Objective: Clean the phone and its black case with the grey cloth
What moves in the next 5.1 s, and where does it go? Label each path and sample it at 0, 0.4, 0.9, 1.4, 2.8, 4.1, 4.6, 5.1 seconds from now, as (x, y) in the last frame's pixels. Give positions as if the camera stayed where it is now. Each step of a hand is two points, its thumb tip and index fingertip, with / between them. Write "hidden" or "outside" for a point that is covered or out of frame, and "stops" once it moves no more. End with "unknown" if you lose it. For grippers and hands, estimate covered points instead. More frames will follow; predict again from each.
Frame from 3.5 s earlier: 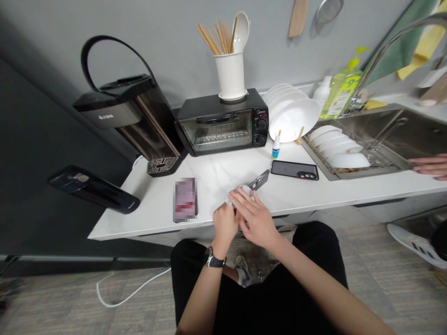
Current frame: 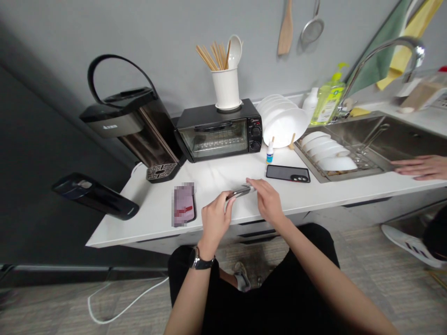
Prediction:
black smartphone: (239, 193) (249, 183) (251, 181) (252, 182) stops
grey cloth: (249, 187) (256, 187) (263, 172) (243, 177) (242, 179) (249, 185) (253, 180) (249, 175)
left hand: (233, 199)/(232, 195) (246, 186)/(242, 190) (249, 188)/(247, 186) (245, 191)/(246, 194) stops
right hand: (257, 193)/(243, 182) (257, 187)/(251, 182) (266, 170)/(260, 168) (243, 195)/(228, 190) (247, 187)/(237, 175) (246, 187)/(240, 179) (244, 185)/(246, 173) (243, 185)/(244, 167)

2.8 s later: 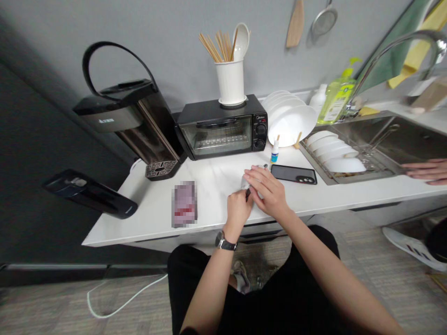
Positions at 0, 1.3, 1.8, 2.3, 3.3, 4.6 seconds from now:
grey cloth: (248, 180) (254, 186) (259, 181) (255, 176) stops
right hand: (252, 189)/(243, 176) (251, 188)/(246, 180) (250, 186)/(252, 173) (248, 186)/(251, 167) stops

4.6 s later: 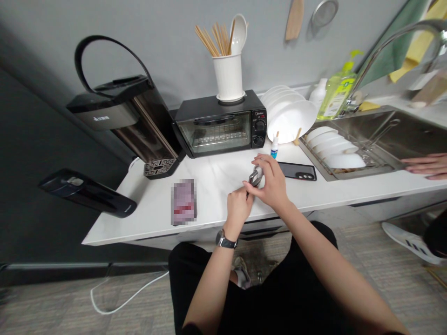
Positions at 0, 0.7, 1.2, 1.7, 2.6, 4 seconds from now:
grey cloth: (258, 172) (254, 172) (248, 178) (247, 177) (247, 179) (243, 178)
right hand: (245, 181)/(250, 164) (242, 181)/(246, 163) (249, 183)/(237, 176) (246, 182)/(238, 177) (248, 183)/(236, 177) (247, 182)/(234, 177)

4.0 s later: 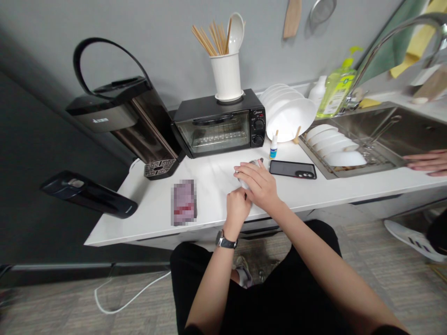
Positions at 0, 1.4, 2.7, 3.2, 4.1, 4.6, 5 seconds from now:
black smartphone: (253, 176) (252, 179) (261, 185) stops
grey cloth: (242, 177) (250, 170) (270, 173) (250, 183) (270, 177) (254, 186) (270, 175)
left hand: (246, 194)/(249, 197) (247, 191)/(249, 191) (258, 189)/(258, 188) (247, 192)/(251, 198) (260, 192)/(259, 196) (252, 192)/(252, 199) (255, 191)/(254, 199)
right hand: (246, 181)/(233, 176) (242, 177)/(248, 160) (280, 166)/(274, 169) (240, 202)/(232, 187) (272, 175)/(266, 173) (251, 193)/(245, 178) (265, 181)/(257, 173)

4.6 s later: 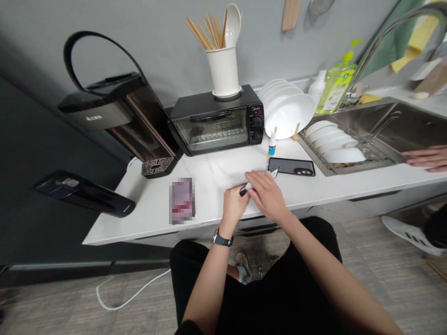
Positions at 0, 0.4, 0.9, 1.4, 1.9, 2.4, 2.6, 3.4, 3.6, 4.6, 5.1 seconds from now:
grey cloth: (251, 184) (267, 172) (270, 170) (252, 184) (270, 169) (273, 170) (255, 179) (265, 180) (280, 170) (271, 172) (262, 176)
left hand: (249, 190)/(249, 197) (252, 189)/(251, 197) (255, 188)/(252, 196) (245, 191)/(249, 197) (251, 189)/(251, 196) (256, 189)/(254, 194) (247, 192)/(250, 197) (254, 191)/(255, 194) (255, 192)/(257, 192) (254, 189)/(251, 197) (253, 189)/(248, 199)
right hand: (248, 191)/(242, 176) (262, 178)/(254, 171) (274, 169)/(265, 165) (241, 198)/(231, 185) (257, 183)/(248, 174) (272, 169)/(264, 165) (247, 192)/(238, 181) (264, 189)/(258, 171) (263, 182)/(258, 171) (257, 181)/(257, 169) (246, 191)/(247, 172)

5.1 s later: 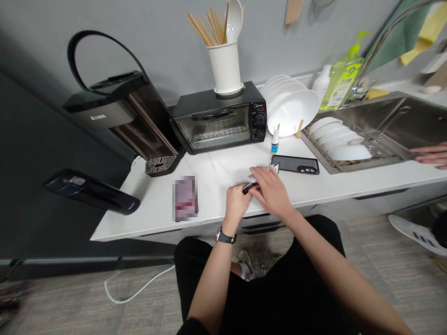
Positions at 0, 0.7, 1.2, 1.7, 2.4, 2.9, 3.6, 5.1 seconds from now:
black smartphone: (260, 181) (258, 183) (252, 176) (255, 171) (258, 180) (263, 185) (250, 192) (258, 190)
grey cloth: (264, 174) (270, 172) (267, 191) (248, 171) (264, 171) (274, 171) (264, 179) (248, 186)
left hand: (256, 186)/(251, 197) (257, 186)/(252, 192) (258, 173)/(251, 174) (260, 182)/(261, 180) (263, 182)/(261, 181) (263, 191)/(262, 175) (247, 204)/(240, 179) (244, 203)/(239, 177)
right hand: (249, 189)/(249, 170) (268, 176)/(260, 171) (273, 174)/(266, 185) (242, 178)/(233, 174) (251, 169)/(251, 174) (277, 176)/(266, 177) (268, 190)/(262, 180) (242, 203)/(245, 186)

